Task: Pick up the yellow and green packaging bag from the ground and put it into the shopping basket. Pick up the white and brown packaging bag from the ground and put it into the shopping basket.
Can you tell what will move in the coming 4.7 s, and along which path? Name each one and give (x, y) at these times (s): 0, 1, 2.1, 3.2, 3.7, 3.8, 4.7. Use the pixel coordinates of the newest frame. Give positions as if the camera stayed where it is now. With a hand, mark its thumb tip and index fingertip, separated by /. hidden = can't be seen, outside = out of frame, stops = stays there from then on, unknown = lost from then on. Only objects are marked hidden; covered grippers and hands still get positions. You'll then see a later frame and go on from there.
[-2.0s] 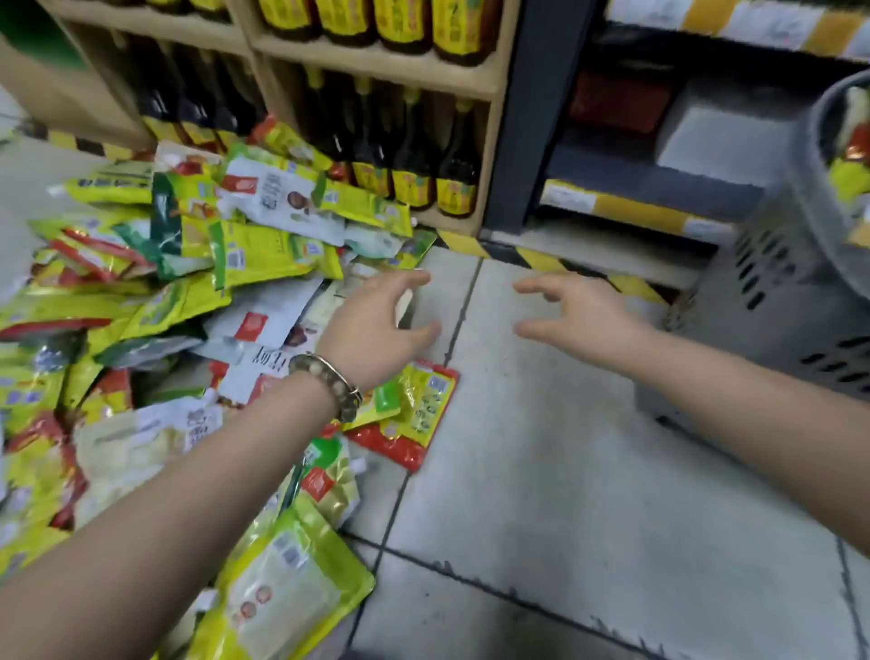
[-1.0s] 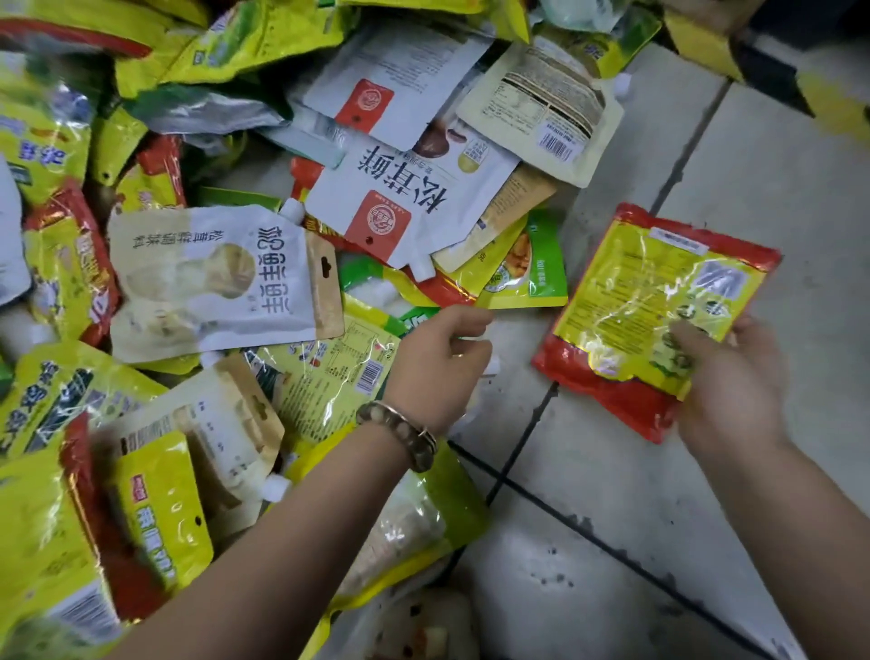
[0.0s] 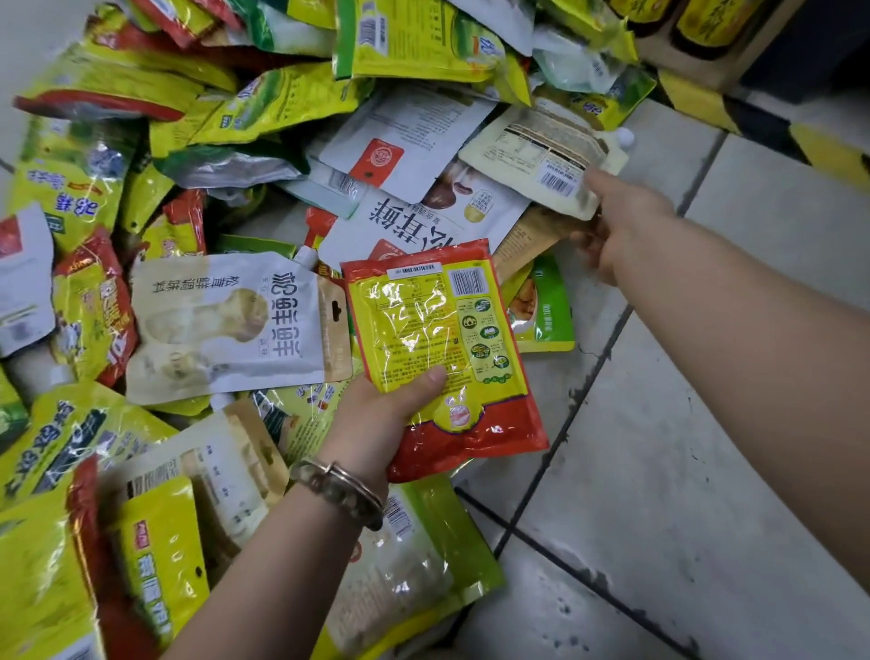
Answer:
yellow packet with red ends: (442, 357) (383, 348) (226, 347) hidden hidden hidden hidden
cream spout pouch with tan top: (544, 156) (511, 331) (346, 342) hidden hidden hidden hidden
white spout pouch with red label: (428, 218) (428, 218) (439, 202) hidden hidden hidden hidden
left hand: (448, 371)/(439, 358) (419, 344)/(406, 338) (334, 372)/(321, 344) unknown
right hand: (577, 165)/(571, 191) (554, 369)/(551, 314) (436, 177)/(457, 203) unknown

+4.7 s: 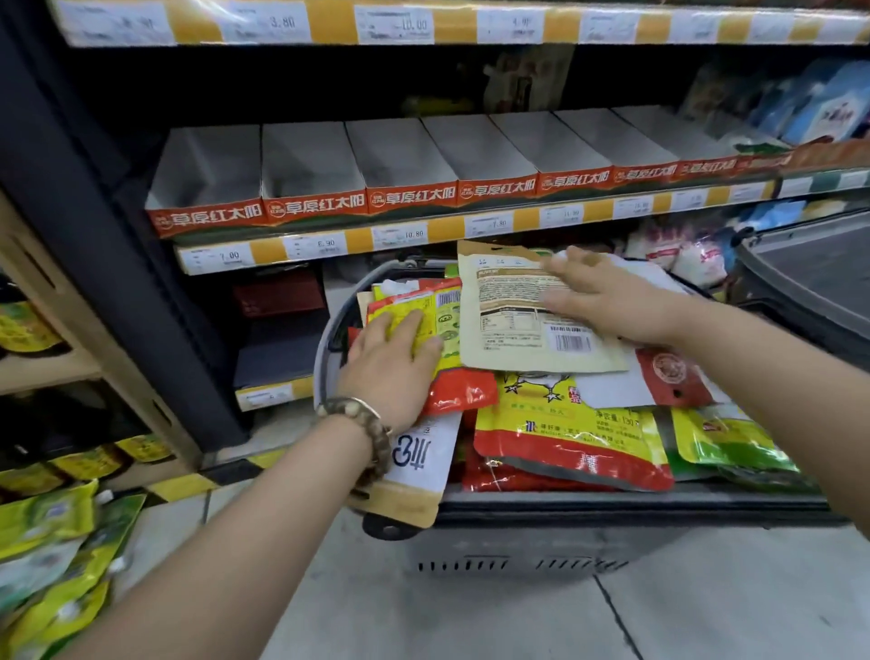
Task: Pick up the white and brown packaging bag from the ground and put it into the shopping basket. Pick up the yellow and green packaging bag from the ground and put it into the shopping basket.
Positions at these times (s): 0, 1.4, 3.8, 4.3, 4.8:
yellow packet with red ends: (435, 337) (407, 297) hidden hidden hidden
white spout pouch with red label: (650, 351) (627, 379) hidden hidden hidden
left hand: (439, 332)/(419, 306) (513, 326)/(480, 280) outside outside outside
right hand: (537, 297)/(533, 249) (516, 313)/(526, 252) outside outside outside

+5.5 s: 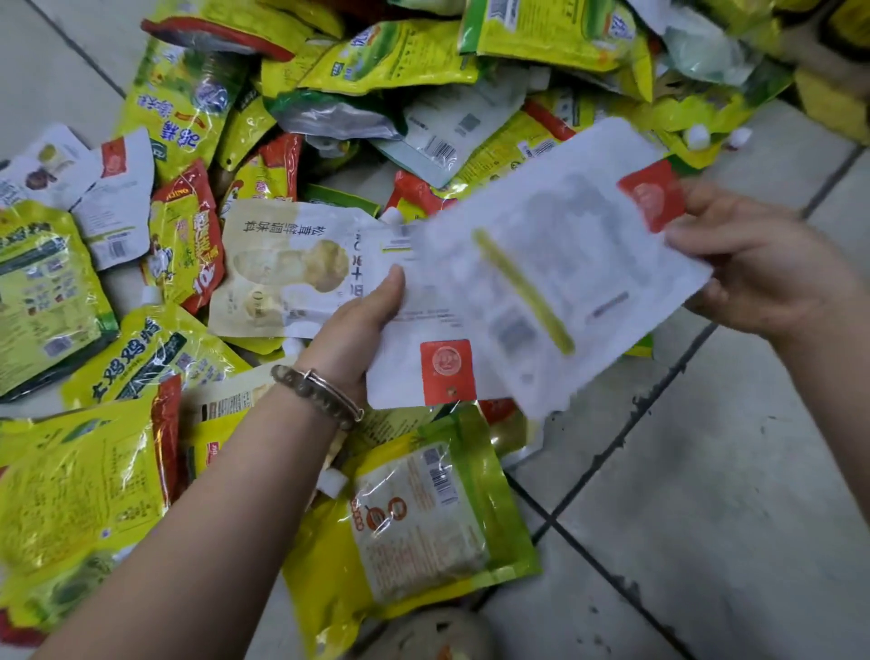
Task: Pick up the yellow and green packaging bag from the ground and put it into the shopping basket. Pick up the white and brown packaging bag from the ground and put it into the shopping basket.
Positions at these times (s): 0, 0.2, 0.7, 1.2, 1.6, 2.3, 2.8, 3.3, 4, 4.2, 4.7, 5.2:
white packet with red label: (421, 324) (418, 270) (341, 269) (324, 242) (399, 181) hidden hidden hidden hidden hidden hidden hidden
white packet with red label: (557, 265) (512, 333) (441, 292) (437, 255) (588, 236) hidden hidden hidden hidden hidden hidden hidden
yellow packet with red ends: (500, 156) (500, 156) (510, 161) (543, 164) (820, 179) hidden hidden hidden hidden hidden hidden hidden
left hand: (408, 270)/(445, 288) (455, 300)/(482, 315) (419, 308)/(419, 289) (396, 269)/(410, 254) (470, 252)/(462, 212) unknown
right hand: (660, 249)/(618, 213) (554, 262)/(525, 246) (516, 140)/(503, 164) (540, 170)/(553, 162) (818, 175)/(848, 119) unknown

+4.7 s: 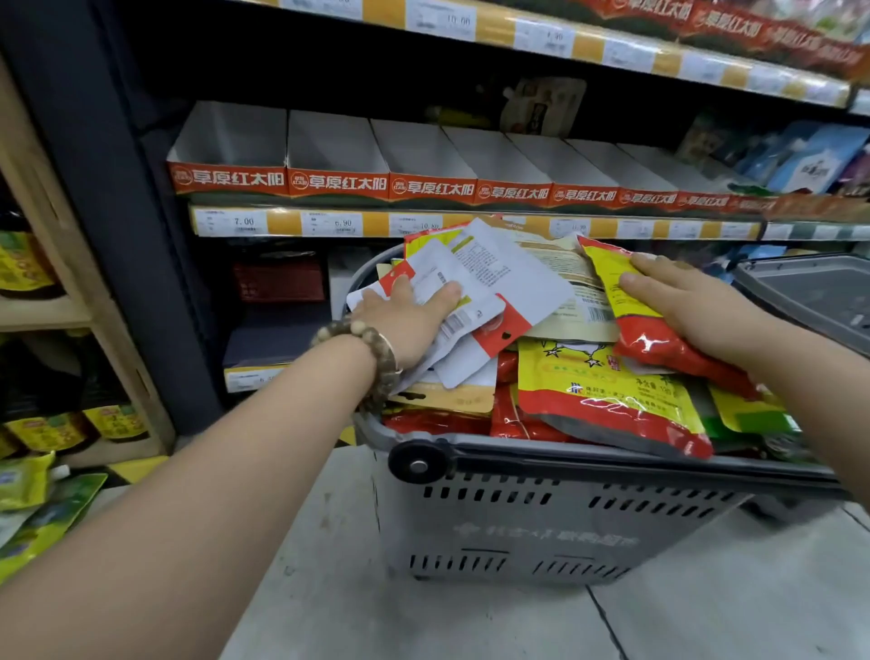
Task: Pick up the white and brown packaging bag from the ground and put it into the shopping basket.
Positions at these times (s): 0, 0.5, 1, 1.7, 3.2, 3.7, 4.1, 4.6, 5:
white packet with red label: (438, 299) (416, 312) hidden hidden hidden hidden (414, 249) stops
yellow packet with red ends: (646, 310) (609, 272) hidden hidden hidden hidden (645, 256) stops
yellow and green seasoning bag: hidden hidden hidden outside outside outside outside (564, 168) (544, 260)
yellow and green seasoning bag: outside outside outside outside outside outside (261, 313) (780, 226) (665, 276)
left hand: (470, 277)/(418, 269) (410, 268)/(384, 237) outside outside outside unknown
right hand: (621, 272)/(623, 251) (548, 286)/(563, 206) outside outside outside outside (383, 281)/(341, 258) (839, 209)/(853, 192) (648, 250)/(654, 241)

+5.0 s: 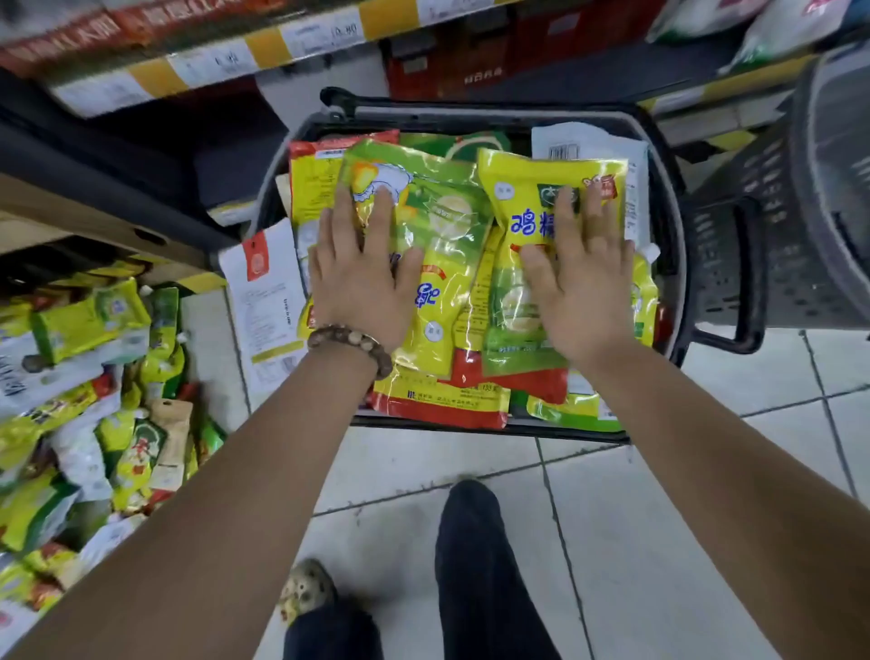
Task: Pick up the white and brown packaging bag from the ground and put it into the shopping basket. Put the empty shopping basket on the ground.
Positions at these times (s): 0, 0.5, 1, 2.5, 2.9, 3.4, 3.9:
white packet with red label: (266, 302) hidden hidden (316, 341) (289, 374) (212, 485) (207, 516)
yellow and green seasoning bag: (551, 259) (534, 243) stops
left hand: (417, 240)/(374, 187) (424, 280)/(381, 221) (420, 284)/(377, 223) (244, 469)/(244, 456) (231, 481)/(225, 474) (189, 497)/(178, 497) (182, 528)/(172, 527)
right hand: (530, 240)/(573, 186) (497, 252)/(536, 197) (493, 252)/(527, 194) (320, 369)/(285, 333) (266, 382)/(275, 374) (192, 444)/(197, 452) (167, 422)/(173, 419)

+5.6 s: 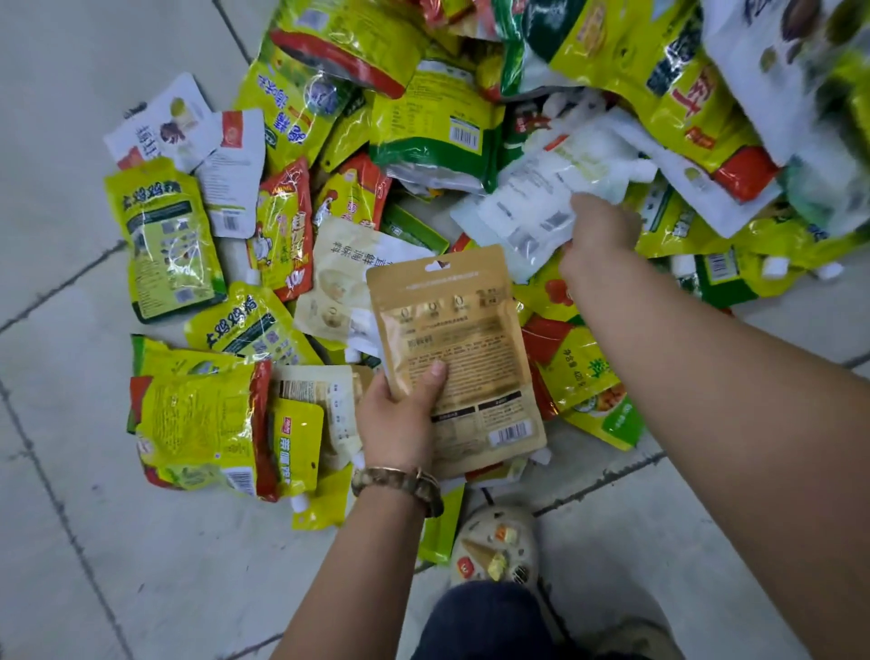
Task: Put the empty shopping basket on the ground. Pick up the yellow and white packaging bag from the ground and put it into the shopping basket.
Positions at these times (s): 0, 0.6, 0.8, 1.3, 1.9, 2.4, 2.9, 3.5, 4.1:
left hand: (438, 363)/(428, 360) outside unknown

